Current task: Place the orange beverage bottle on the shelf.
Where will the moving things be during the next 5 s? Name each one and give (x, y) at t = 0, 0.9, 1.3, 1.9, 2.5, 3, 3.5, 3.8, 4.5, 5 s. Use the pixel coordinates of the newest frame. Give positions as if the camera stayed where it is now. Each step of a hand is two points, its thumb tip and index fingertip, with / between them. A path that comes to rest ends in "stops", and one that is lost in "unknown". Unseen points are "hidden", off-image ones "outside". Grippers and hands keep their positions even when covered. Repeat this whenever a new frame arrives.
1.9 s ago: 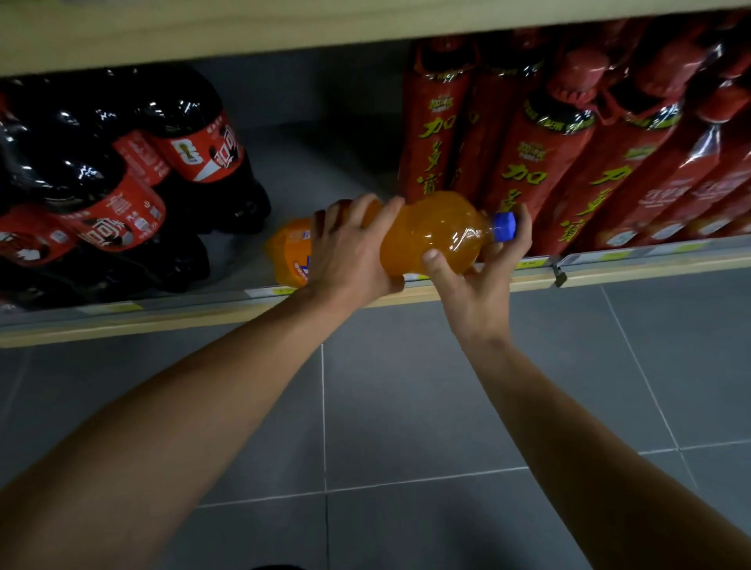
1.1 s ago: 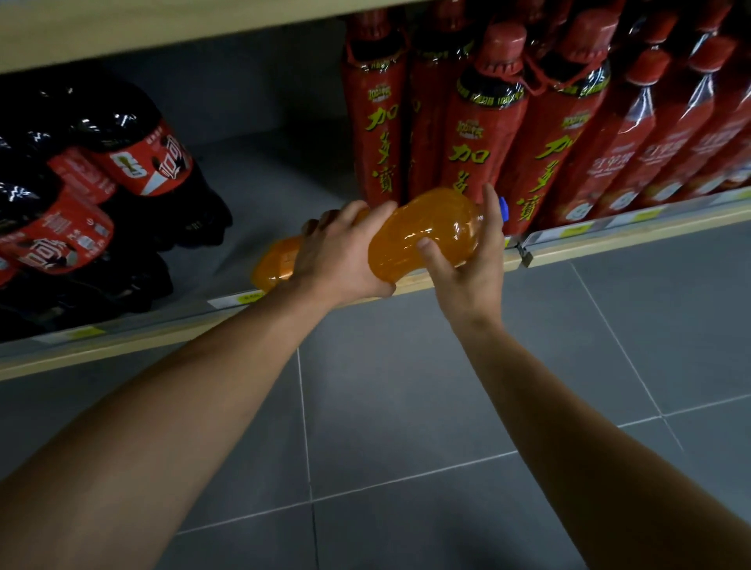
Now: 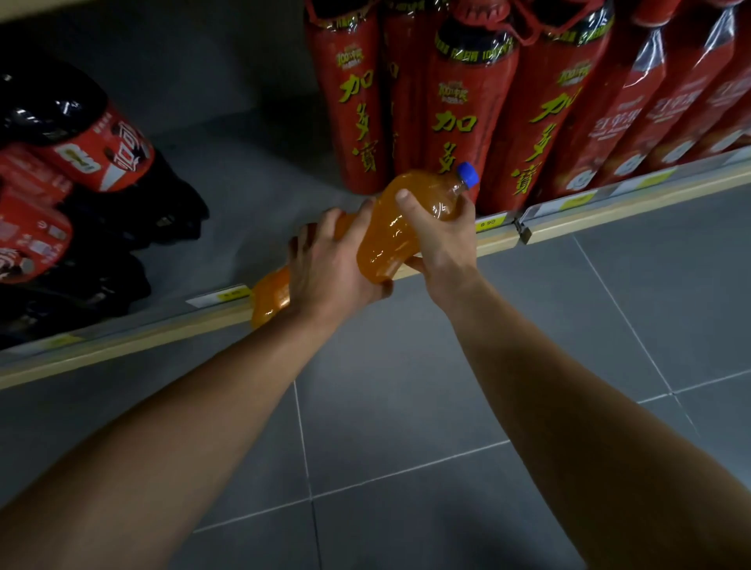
orange soda bottle with blue cap: (361, 249) (610, 244) hidden hidden hidden hidden hidden hidden hidden outside
left hand: (397, 286)/(363, 201) (692, 398)/(628, 136) unknown
right hand: (391, 194)/(435, 188) outside unknown

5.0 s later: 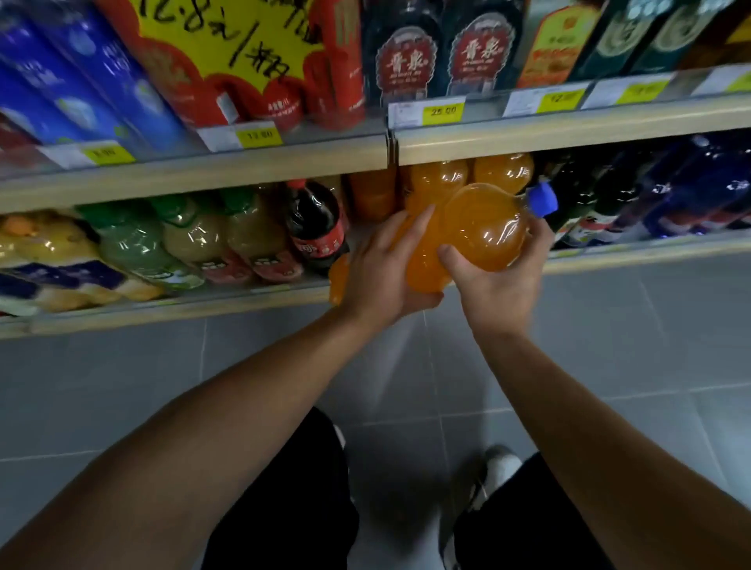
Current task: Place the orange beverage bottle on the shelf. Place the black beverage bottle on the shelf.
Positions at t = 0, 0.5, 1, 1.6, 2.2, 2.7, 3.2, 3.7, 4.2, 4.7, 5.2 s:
orange soda bottle with blue cap: (432, 244) (413, 238) (402, 220) (395, 233) (385, 231) (379, 222) stops
black cola bottle with red label: (317, 228) (317, 228) (317, 228) (317, 228) (317, 228) (317, 228) (317, 228) (317, 228) (314, 226) (332, 248) (345, 251)
left hand: (439, 294)/(424, 205) (427, 266)/(398, 204) (415, 248)/(378, 196) (386, 248)/(387, 198) (397, 231)/(370, 179) (395, 212)/(365, 166) (392, 204)/(362, 163) (346, 228)/(334, 201) (277, 242)/(258, 210) (346, 281)/(314, 213) (360, 285)/(330, 224)
right hand: (443, 243)/(520, 209) (412, 240)/(468, 201) (388, 226)/(438, 183) (396, 236)/(432, 196) (404, 228)/(411, 188) (409, 225)/(401, 188) (410, 225)/(402, 183) (385, 239)/(376, 218) (290, 222)/(285, 163) (325, 247)/(324, 225) (349, 260)/(347, 239)

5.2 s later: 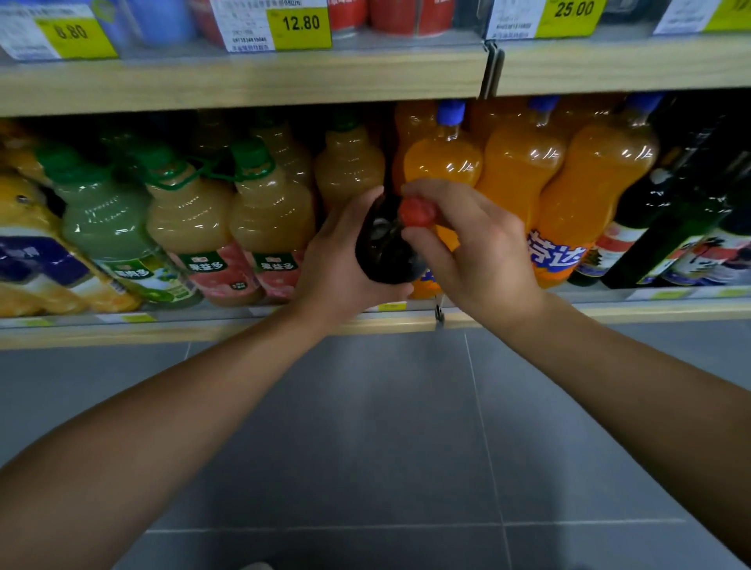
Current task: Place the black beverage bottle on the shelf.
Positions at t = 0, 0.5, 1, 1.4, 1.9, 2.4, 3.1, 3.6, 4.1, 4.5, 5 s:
black cola bottle with red label: (387, 249) (397, 308) (444, 363) (473, 369) (475, 365) (474, 368) hidden hidden hidden hidden hidden
left hand: (412, 285)/(377, 190) (426, 327)/(390, 231) (467, 386)/(442, 304) (482, 410)/(479, 321) (474, 413)/(472, 327) (457, 425)/(448, 348) unknown
right hand: (413, 221)/(412, 187) (425, 231)/(426, 193) (478, 314)/(475, 294) (553, 340)/(546, 325) (486, 355)/(519, 344) (478, 346)/(526, 339) unknown

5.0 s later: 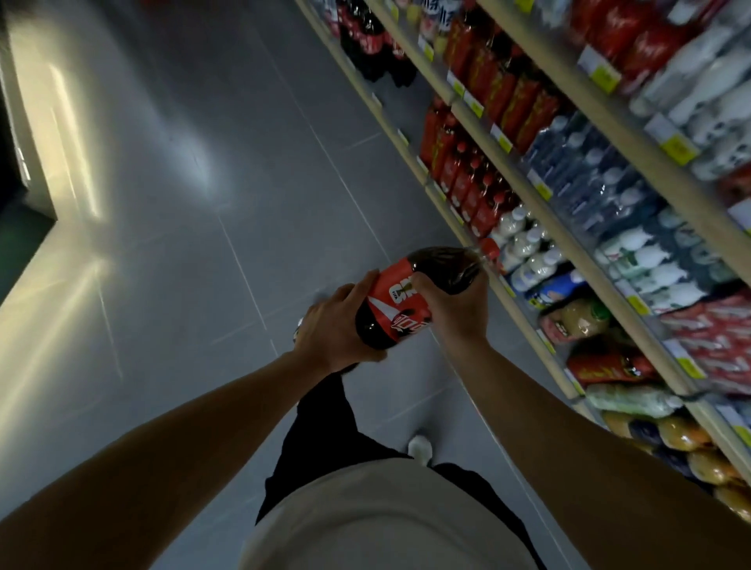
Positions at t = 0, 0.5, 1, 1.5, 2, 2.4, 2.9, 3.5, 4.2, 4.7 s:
black cola bottle with red label: (395, 303) (301, 82) outside outside (344, 36) (363, 55) (372, 57) (370, 56) (372, 45) (372, 44)
left hand: (388, 355)/(370, 269) (296, 133)/(298, 72) (298, 14)/outside outside (333, 54)/(357, 36) (360, 79)/(374, 49) (373, 83)/(382, 50) (370, 69)/(379, 45) (375, 47)/(381, 21) (376, 46)/(380, 19)
right hand: (414, 277)/(457, 258) (314, 53)/(362, 75) outside outside/(350, 6) (351, 39)/(370, 53) (363, 51)/(384, 59) (369, 53)/(390, 54) (374, 54)/(393, 53) (381, 57)/(391, 41) (369, 55)/(391, 46)

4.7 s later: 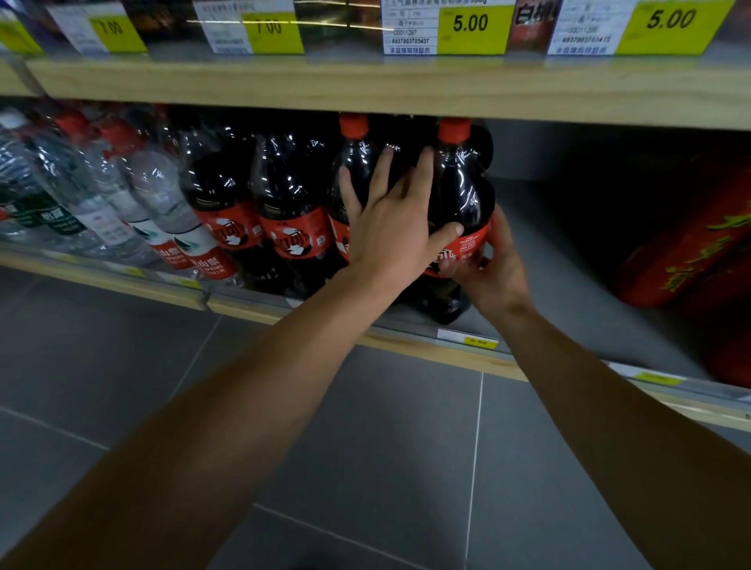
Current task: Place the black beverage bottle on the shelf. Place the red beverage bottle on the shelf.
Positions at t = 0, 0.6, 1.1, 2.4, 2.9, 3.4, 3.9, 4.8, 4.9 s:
black cola bottle with red label: (452, 223) (449, 224) (438, 247) stops
left hand: (460, 220)/(421, 145) (453, 222)/(420, 150) (469, 264)/(447, 201) unknown
right hand: (434, 260)/(478, 197) (430, 259)/(478, 204) (501, 293)/(560, 237) unknown

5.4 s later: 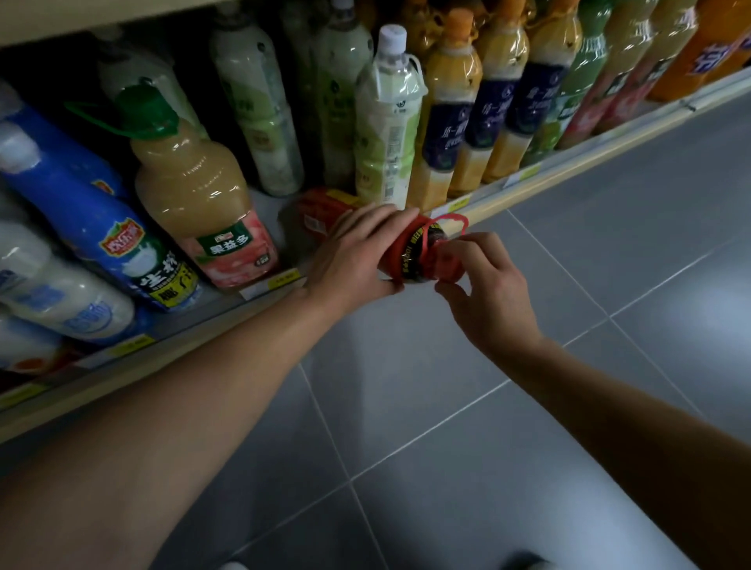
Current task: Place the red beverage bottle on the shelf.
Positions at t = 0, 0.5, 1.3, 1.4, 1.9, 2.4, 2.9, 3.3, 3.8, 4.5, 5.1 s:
red herbal tea bottle with cap loop: (373, 235) (371, 232) (400, 242) (421, 241) (435, 411) hidden hidden hidden hidden outside outside
left hand: (399, 288)/(406, 208) (398, 287)/(417, 211) (451, 269)/(466, 186) (484, 266)/(488, 172) unknown
right hand: (442, 288)/(446, 251) (438, 284)/(444, 241) (518, 248)/(533, 199) (560, 222)/(577, 165) unknown

